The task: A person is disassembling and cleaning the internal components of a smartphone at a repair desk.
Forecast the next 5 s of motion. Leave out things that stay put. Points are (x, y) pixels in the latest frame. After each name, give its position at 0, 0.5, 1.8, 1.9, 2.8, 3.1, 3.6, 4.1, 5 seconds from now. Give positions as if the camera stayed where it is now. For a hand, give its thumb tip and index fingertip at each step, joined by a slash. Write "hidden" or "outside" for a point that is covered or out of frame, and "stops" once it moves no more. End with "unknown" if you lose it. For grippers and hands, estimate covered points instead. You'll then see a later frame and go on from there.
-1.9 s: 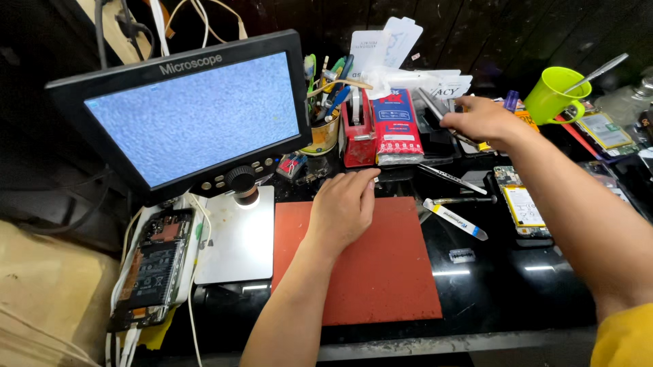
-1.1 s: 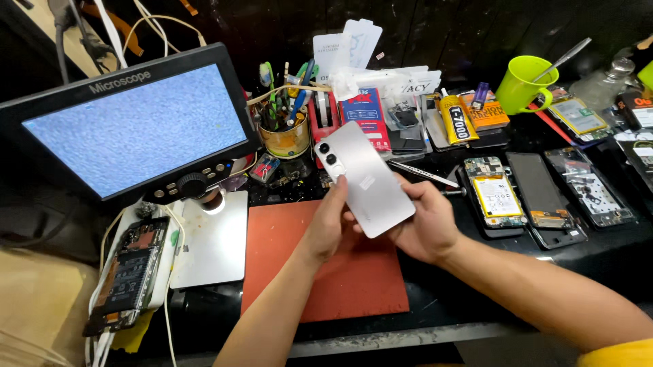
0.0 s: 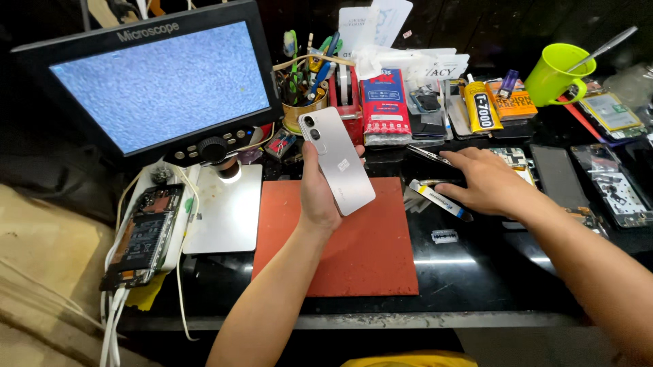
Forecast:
opened phone with black battery: (143, 236) (143, 236) (113, 243) (107, 252) (211, 237) (213, 236) (216, 237) (220, 233) (221, 232)
white charging cable: (112, 321) (112, 321) (112, 321) (119, 358) outside (159, 353) stops
left hand: (309, 142)/(337, 132) (305, 145)/(334, 133) (298, 145)/(310, 127) (302, 144)/(314, 126) (310, 150)/(323, 128) (310, 150)/(323, 128) (310, 149)/(324, 129) (308, 146)/(320, 126) (310, 145)/(320, 122)
right hand: (438, 190)/(443, 157) (386, 184)/(385, 184) (101, 277)/(83, 263) (99, 292)/(76, 276) (198, 268)/(179, 254) (204, 269)/(186, 258) (201, 261)/(181, 223) (192, 263)/(175, 219) (147, 263)/(166, 210)

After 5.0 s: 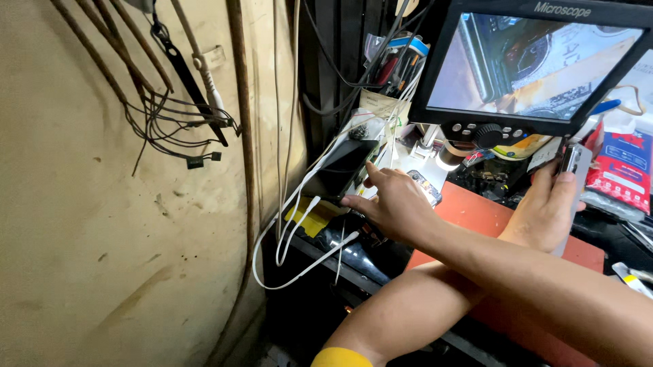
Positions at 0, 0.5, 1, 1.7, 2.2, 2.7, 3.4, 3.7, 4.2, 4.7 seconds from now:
silver smartphone: (572, 194) (573, 207) (568, 211) (567, 216) (556, 203) (552, 196) (584, 213) (596, 221) (604, 223) (598, 206)
phone back cover, silver outside and grey inside: (574, 194) (581, 206) (573, 207) (570, 206) (575, 199) (572, 195) (614, 215) (630, 224) outside outside
left hand: (567, 174)/(568, 155) (569, 172)/(572, 166) (548, 173)/(570, 181) (548, 182)/(562, 189) (542, 173)/(576, 181) (535, 167)/(557, 167) (565, 196)/(562, 182) (597, 213)/(580, 185) (625, 226)/(612, 188) (606, 192)/(617, 192)
right hand: (343, 201)/(367, 164) (364, 212)/(376, 179) (581, 290)/(592, 261) (569, 281)/(586, 248) (643, 353)/(577, 341) outside (584, 278)/(611, 239) (584, 285)/(607, 241) (616, 284)/(622, 240) outside

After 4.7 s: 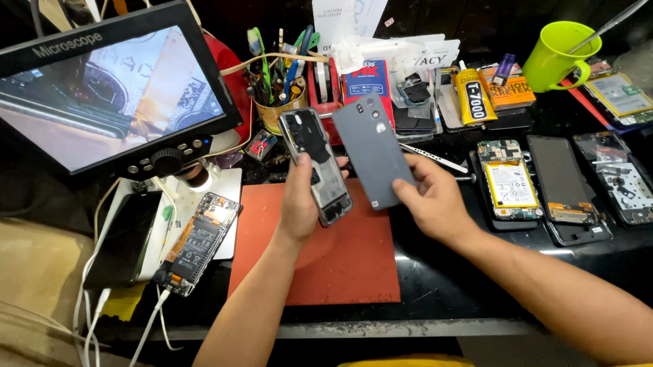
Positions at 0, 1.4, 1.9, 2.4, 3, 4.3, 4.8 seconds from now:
silver smartphone: (316, 166) (286, 157) (288, 202) (312, 217) (308, 218) (304, 178) (308, 178)
phone back cover, silver outside and grey inside: (373, 152) (353, 231) stops
precision screwdriver: (461, 178) (407, 166) (374, 170) (316, 171) (250, 171) (358, 222) (360, 220)
left hand: (306, 156)/(329, 145) (252, 147)/(287, 128) (259, 193)/(295, 174) (279, 210)/(323, 194) (281, 219)/(325, 208) (279, 184)/(302, 160) (283, 187)/(304, 161)
right hand: (396, 182)/(389, 162) (409, 180)/(395, 171) (367, 182)/(360, 161) (347, 169)/(354, 162) (225, 183)/(228, 173) (366, 227)/(356, 223) (366, 225)/(356, 221)

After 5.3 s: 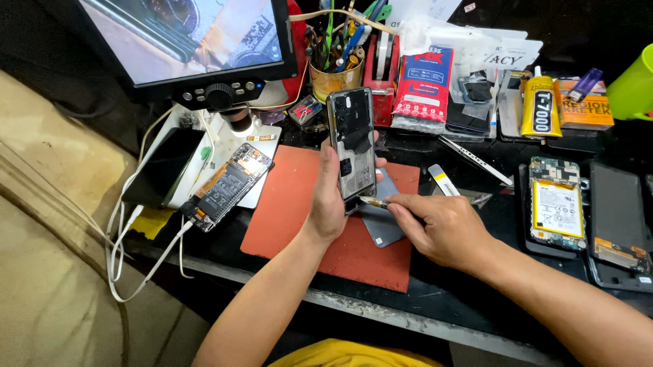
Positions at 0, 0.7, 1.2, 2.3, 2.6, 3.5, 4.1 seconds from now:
left hand: (329, 149)/(353, 128) (342, 155)/(362, 136) (341, 156)/(362, 137) (327, 151)/(352, 131) (315, 146)/(349, 127) (327, 152)/(351, 131) (333, 154)/(356, 132)
right hand: (397, 208)/(388, 202) (397, 210)/(392, 189) (396, 215)/(389, 190) (389, 216)/(380, 199) (396, 213)/(388, 201) (391, 217)/(388, 196) (393, 216)/(384, 197)

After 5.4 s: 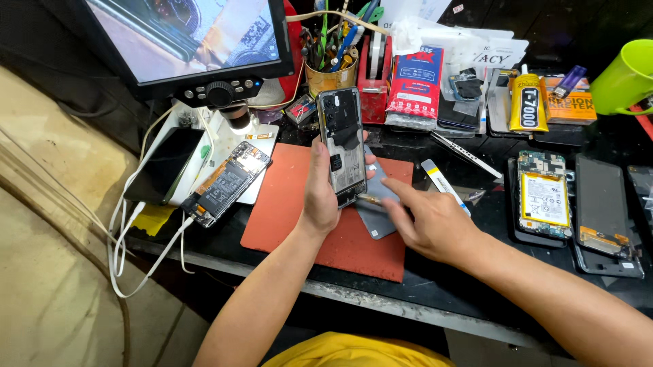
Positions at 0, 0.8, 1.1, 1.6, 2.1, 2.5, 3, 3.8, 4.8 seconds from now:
precision screwdriver: (388, 205) (394, 197) (396, 195) (398, 195) (399, 194) (400, 195) (400, 197) (397, 194) (401, 189)
left hand: (320, 146)/(346, 128) (310, 143)/(336, 121) (311, 144)/(336, 124) (326, 150)/(351, 130) (326, 150)/(353, 131) (324, 148)/(352, 132) (333, 150)/(360, 134) (326, 148)/(350, 130) (308, 140)/(337, 125)
right hand: (387, 208)/(382, 186) (392, 201)/(387, 191) (395, 196)/(390, 188) (392, 198)/(388, 182) (396, 198)/(387, 186) (398, 197)/(389, 186) (397, 198)/(390, 184) (397, 198)/(392, 181) (401, 193)/(393, 182)

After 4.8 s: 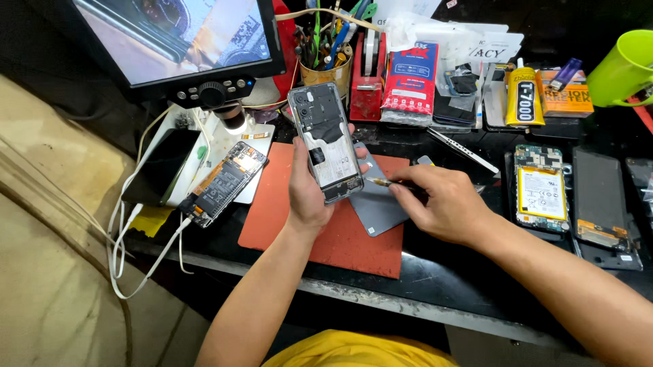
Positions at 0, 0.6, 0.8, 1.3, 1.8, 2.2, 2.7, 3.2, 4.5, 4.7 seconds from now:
silver smartphone: (325, 142) (336, 144) (340, 146) (333, 144) (325, 143) (328, 143) (338, 144) (335, 145) (331, 144) (329, 142)
precision screwdriver: (396, 186) (394, 190) (391, 190) (392, 190) (391, 194) stops
left hand: (301, 139)/(331, 123) (311, 144)/(338, 124) (318, 147)/(343, 127) (310, 144)/(338, 125) (299, 141)/(327, 120) (304, 143)/(332, 123) (315, 149)/(342, 127) (312, 146)/(339, 126) (308, 145)/(334, 124) (307, 143)/(332, 124)
right hand: (396, 190)/(388, 179) (390, 194)/(385, 180) (393, 194)/(385, 174) (387, 197)/(382, 180) (392, 197)/(384, 185) (391, 198)/(384, 188) (386, 204)/(379, 186) (389, 199)/(381, 184) (391, 199)/(381, 181) (385, 202)/(377, 183)

